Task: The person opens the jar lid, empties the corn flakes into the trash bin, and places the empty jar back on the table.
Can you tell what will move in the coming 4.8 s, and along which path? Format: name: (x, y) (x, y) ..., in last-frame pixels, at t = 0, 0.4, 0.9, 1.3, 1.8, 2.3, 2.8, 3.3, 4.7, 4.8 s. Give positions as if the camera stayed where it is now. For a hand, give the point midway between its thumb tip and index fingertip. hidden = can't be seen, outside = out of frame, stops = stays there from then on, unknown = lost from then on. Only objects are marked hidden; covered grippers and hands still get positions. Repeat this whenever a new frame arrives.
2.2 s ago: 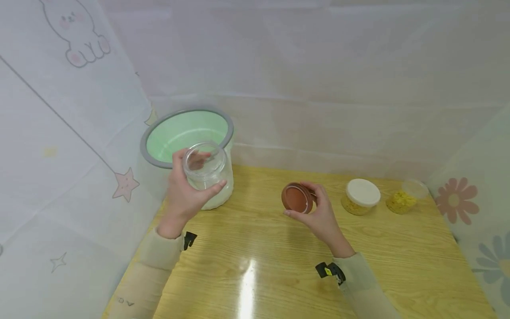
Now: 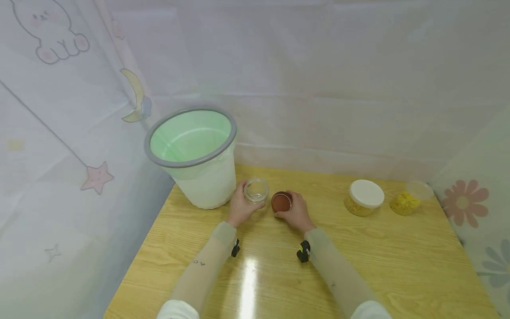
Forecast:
left hand: (262, 193) (261, 192) (260, 193) (260, 193) (257, 193) (260, 195) (273, 203) (283, 214) (291, 227) (292, 227)
right hand: (286, 203) (286, 203) (286, 203) (287, 201) (296, 196) (309, 195) (329, 200) (357, 209) (374, 196) (374, 196)

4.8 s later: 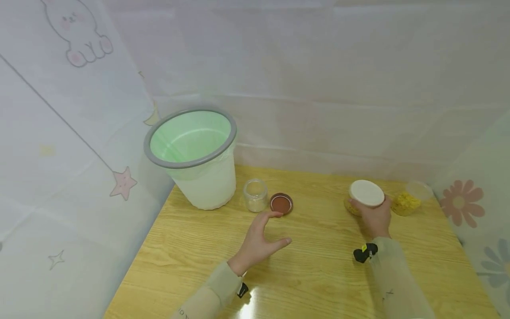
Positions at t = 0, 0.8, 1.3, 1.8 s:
white-lidded jar of corn flakes: (365, 197) (354, 184) (337, 177) (322, 180)
right hand: (374, 197) (361, 183) (345, 176) (331, 179)

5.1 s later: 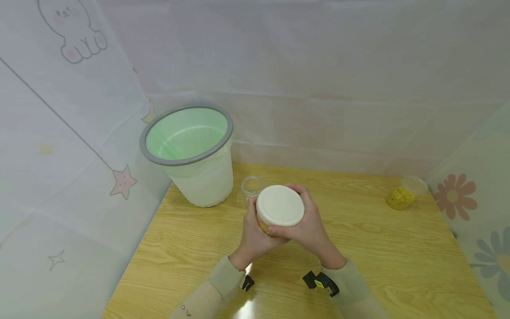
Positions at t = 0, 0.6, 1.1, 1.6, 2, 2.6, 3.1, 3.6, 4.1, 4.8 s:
right hand: (283, 208) (287, 210) (291, 210) (294, 209) (297, 205) (301, 206) (288, 211) (293, 208) (300, 209) (290, 213)

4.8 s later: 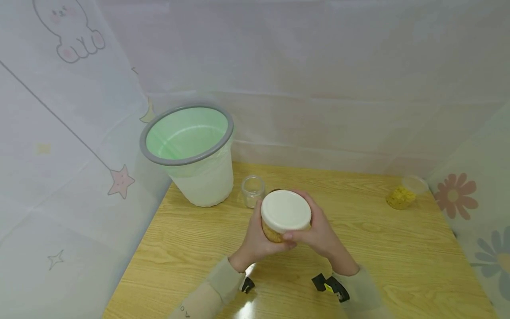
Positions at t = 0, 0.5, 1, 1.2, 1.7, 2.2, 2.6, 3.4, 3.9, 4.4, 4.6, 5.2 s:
right hand: (291, 213) (300, 210) (306, 209) (304, 209) (292, 215) (294, 213) (306, 210) (294, 214) (303, 210) (305, 210) (300, 212) (295, 212)

